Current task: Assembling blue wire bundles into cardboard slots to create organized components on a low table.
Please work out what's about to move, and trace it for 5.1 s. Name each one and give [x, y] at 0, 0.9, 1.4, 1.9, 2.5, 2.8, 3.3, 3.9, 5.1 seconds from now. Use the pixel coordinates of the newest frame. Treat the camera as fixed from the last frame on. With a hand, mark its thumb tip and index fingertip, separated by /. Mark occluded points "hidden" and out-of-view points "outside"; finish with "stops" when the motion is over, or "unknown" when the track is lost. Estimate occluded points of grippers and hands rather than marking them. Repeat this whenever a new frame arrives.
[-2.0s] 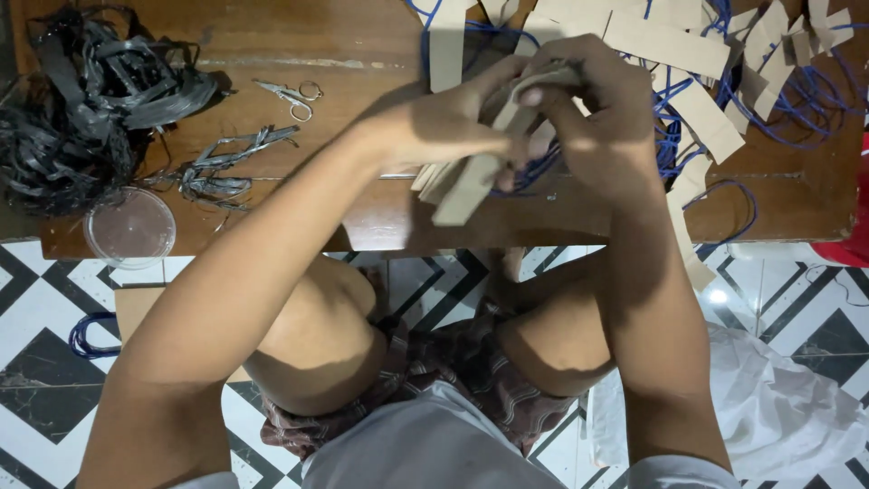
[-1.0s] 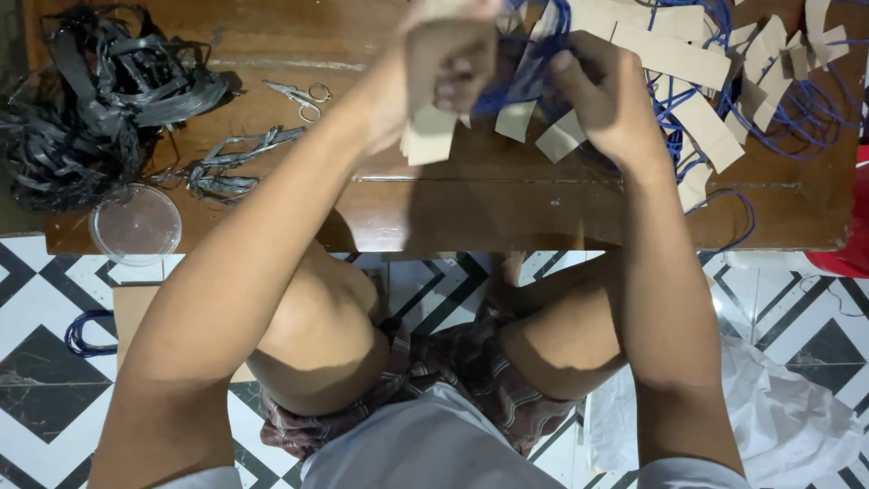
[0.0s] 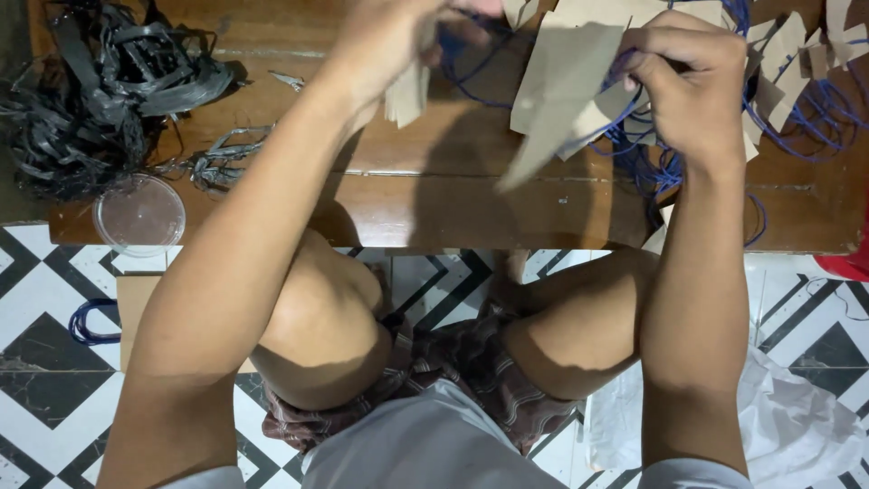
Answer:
stack of cardboard strips with blue cord loops: [411, 54] [493, 85] [517, 101] [513, 117] [550, 99] [570, 99] [563, 102] [448, 63] [422, 45]
cardboard strip with blue cord loop: [563, 102] [526, 117] hidden hidden hidden hidden hidden hidden hidden
cardboard strip with blue cord loop: [534, 79] [534, 79] [534, 79] [534, 79] [534, 79] [534, 79] [534, 79] [534, 79] [691, 31]
left hand: outside/[481, 16] [551, 75]/[554, 88] [560, 123]/[553, 122] [561, 157]/[546, 162] [505, 150]/[525, 110] [544, 156]/[547, 116] [547, 157]/[553, 118] [509, 69]/[522, 63] [447, 14]/[466, 12]
right hand: [622, 56]/[610, 54] [559, 72]/[583, 50] [554, 75]/[591, 47] [549, 77]/[595, 33] [550, 72]/[561, 35] [590, 62]/[607, 32] [562, 72]/[582, 55] [587, 52]/[593, 25] [730, 26]/outside

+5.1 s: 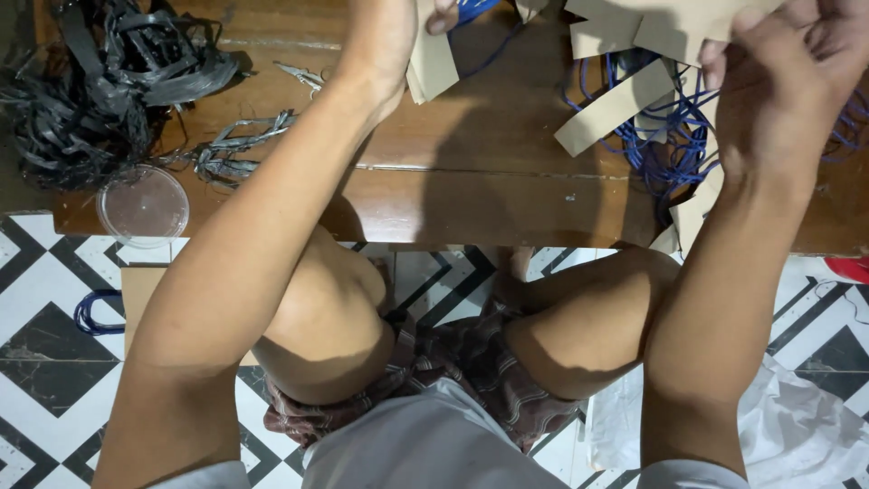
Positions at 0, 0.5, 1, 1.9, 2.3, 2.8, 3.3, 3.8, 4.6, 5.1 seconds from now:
stack of cardboard strips with blue cord loops: [432, 41] [471, 51] [477, 66] [554, 70] [552, 91] [592, 56] [521, 139] [467, 71] [455, 55] [511, 64]
cardboard strip with blue cord loop: [706, 27] [512, 63] hidden hidden hidden hidden hidden hidden hidden hidden
cardboard strip with blue cord loop: hidden hidden hidden hidden hidden hidden hidden hidden [747, 26] [568, 77]
left hand: [458, 10]/[476, 8] [506, 7]/[508, 10] [533, 23]/[517, 62] [551, 120]/outside [572, 122]/[567, 18] [514, 88]/[523, 75] [545, 163]/[575, 70] [535, 29]/[546, 29] outside/[497, 7] [556, 95]/[562, 25]
right hand: [746, 22]/outside [517, 99]/[532, 64] [555, 83]/[579, 68] [568, 80]/[600, 10] [562, 110]/[582, 28] [669, 22]/[692, 12] [552, 107]/[580, 80] [612, 114]/[624, 63] [705, 11]/[723, 23] [545, 90]/[547, 57]

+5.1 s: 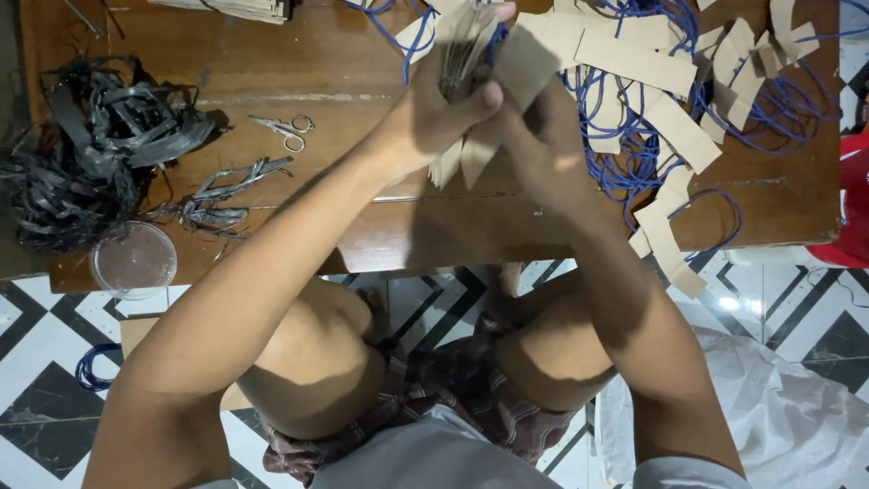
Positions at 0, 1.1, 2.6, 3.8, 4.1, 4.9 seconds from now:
stack of cardboard strips with blue cord loops: [455, 82] [441, 94] [462, 112] [486, 87] [453, 87] [415, 79]
left hand: [498, 107]/[500, 40] [464, 51]/[495, 48] [500, 126]/[504, 112] [472, 129]/[502, 100] [485, 78]/[499, 72] [449, 31]/[441, 72]
right hand: [488, 103]/[488, 72] [498, 101]/[515, 16] [541, 96]/[532, 64] [493, 88]/[519, 19] [543, 84]/[545, 52] [612, 61]/[604, 34]

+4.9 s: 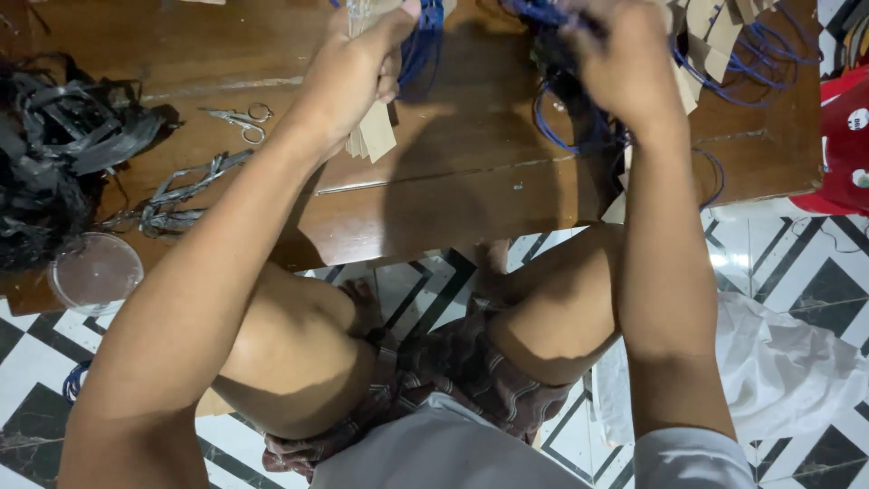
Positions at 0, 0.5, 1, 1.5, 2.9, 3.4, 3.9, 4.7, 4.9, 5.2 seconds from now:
stack of cardboard strips with blue cord loops: [373, 68] [361, 71] [382, 81] [376, 84] [391, 72] [401, 71] [410, 67] [416, 112] [434, 118] [440, 114]
cardboard strip with blue cord loop: hidden [479, 49] [436, 72] [422, 72] hidden hidden hidden hidden hidden hidden
cardboard strip with blue cord loop: hidden hidden hidden hidden [663, 47] [466, 57] hidden hidden hidden hidden
left hand: [404, 15]/[401, 59] outside/[410, 6] [378, 19]/[437, 4] [375, 18]/[455, 19] [411, 28]/[395, 12] [431, 50]/[424, 18] [450, 87]/[472, 31] [443, 81]/[466, 83] [468, 125]/[466, 129] [472, 145]/[428, 164]
right hand: [577, 36]/[567, 9] outside [550, 12]/outside [515, 25]/outside [690, 45]/outside [448, 98]/[480, 4] [404, 133]/[439, 52] [540, 68]/[514, 6] [518, 87]/[496, 34] [527, 97]/[521, 89]

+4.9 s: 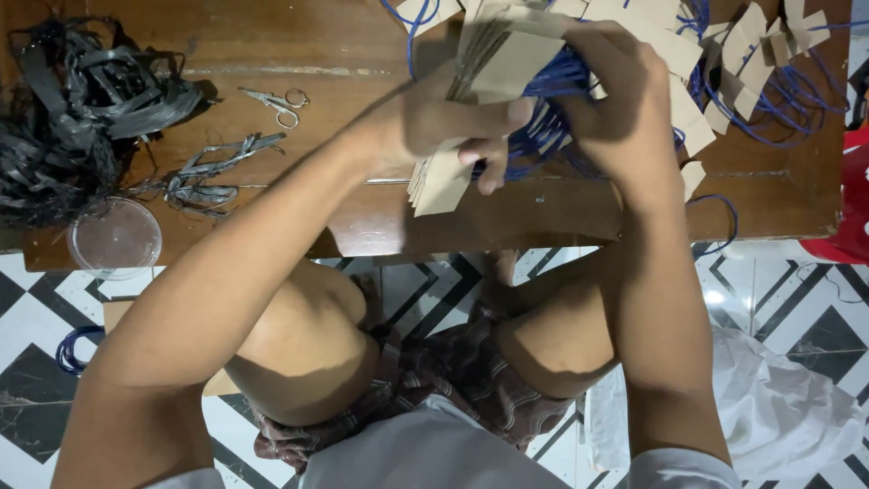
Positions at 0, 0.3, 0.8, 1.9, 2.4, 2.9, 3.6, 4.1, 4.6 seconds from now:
stack of cardboard strips with blue cord loops: [482, 109] [489, 106] [522, 78] [509, 80] [433, 102] [437, 107] [435, 119] [424, 116] [474, 109]
left hand: [526, 119]/[516, 123] [528, 139]/[476, 154] [519, 132]/[526, 89] [507, 63]/outside [441, 2]/outside [481, 16]/[443, 19] [438, 33]/[435, 16] unknown
right hand: [567, 88]/[555, 31] [573, 100]/[569, 91] [494, 117]/[530, 12] [601, 39]/[593, 75] [437, 136]/[443, 163] [447, 115]/[443, 142] [484, 88]/[473, 133] [456, 102]/[448, 151] [576, 52]/[555, 108]

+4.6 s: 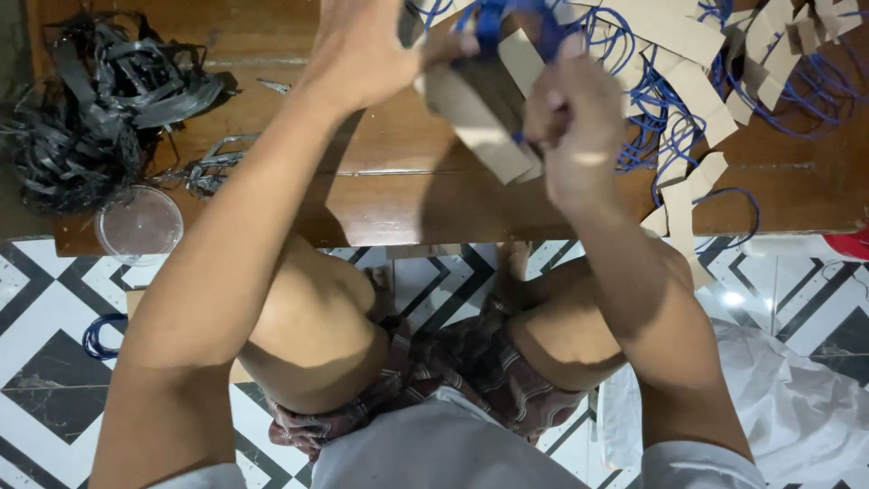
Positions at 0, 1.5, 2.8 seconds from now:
stack of cardboard strips with blue cord loops: [482, 109] [540, 63] [550, 102]
left hand: [470, 36]/outside [560, 157]/[558, 60] [523, 139]/[521, 140]
right hand: [584, 50]/[563, 107] [616, 81]/outside [531, 71]/[526, 42]

